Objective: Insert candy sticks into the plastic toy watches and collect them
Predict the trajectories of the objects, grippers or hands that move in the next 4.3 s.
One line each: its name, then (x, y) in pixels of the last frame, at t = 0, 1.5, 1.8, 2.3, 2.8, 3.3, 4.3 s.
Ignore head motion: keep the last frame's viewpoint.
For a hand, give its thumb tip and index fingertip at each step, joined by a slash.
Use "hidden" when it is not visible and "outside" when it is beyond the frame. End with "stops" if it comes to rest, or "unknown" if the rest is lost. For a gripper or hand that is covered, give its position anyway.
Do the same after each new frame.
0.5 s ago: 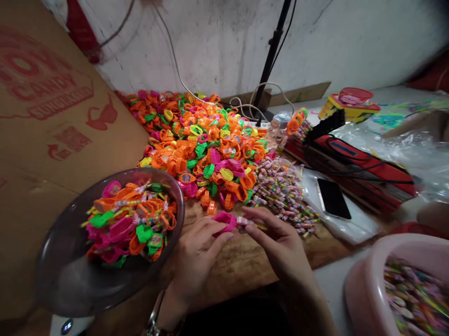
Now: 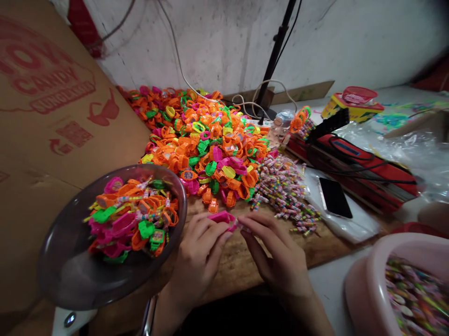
orange plastic toy watch: (213, 204) (216, 201) (218, 212) (216, 216) (211, 220) (209, 217) (205, 215)
wrapped candy stick: hidden (251, 209) (237, 217) (236, 225) (226, 227) (226, 221) (220, 226)
left hand: (227, 234)/(234, 228) (224, 206)/(218, 210) (225, 217)/(221, 209) (228, 223)/(223, 222) (221, 224)/(219, 229) (217, 222)/(216, 224) (213, 219)/(211, 224)
right hand: (248, 233)/(237, 221) (248, 211)/(250, 214) (237, 222)/(233, 214) (230, 235)/(233, 221) (221, 228)/(231, 237) (220, 223)/(226, 225) (214, 224)/(215, 225)

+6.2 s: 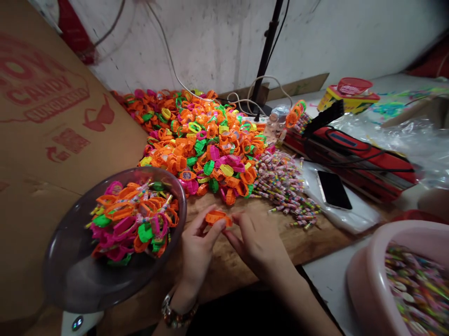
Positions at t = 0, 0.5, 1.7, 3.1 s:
orange plastic toy watch: (218, 218) (206, 228) hidden hidden
wrapped candy stick: (235, 222) (226, 234) hidden hidden
orange plastic toy watch: hidden hidden (230, 206) (221, 224)
wrapped candy stick: hidden hidden (263, 208) (258, 252)
left hand: (224, 219)/(217, 205) (211, 229)/(201, 214) (228, 207)/(228, 203) (217, 221)/(218, 218)
right hand: (228, 225)/(230, 221) (220, 234)/(222, 237) (255, 212)/(253, 210) (261, 247)/(250, 247)

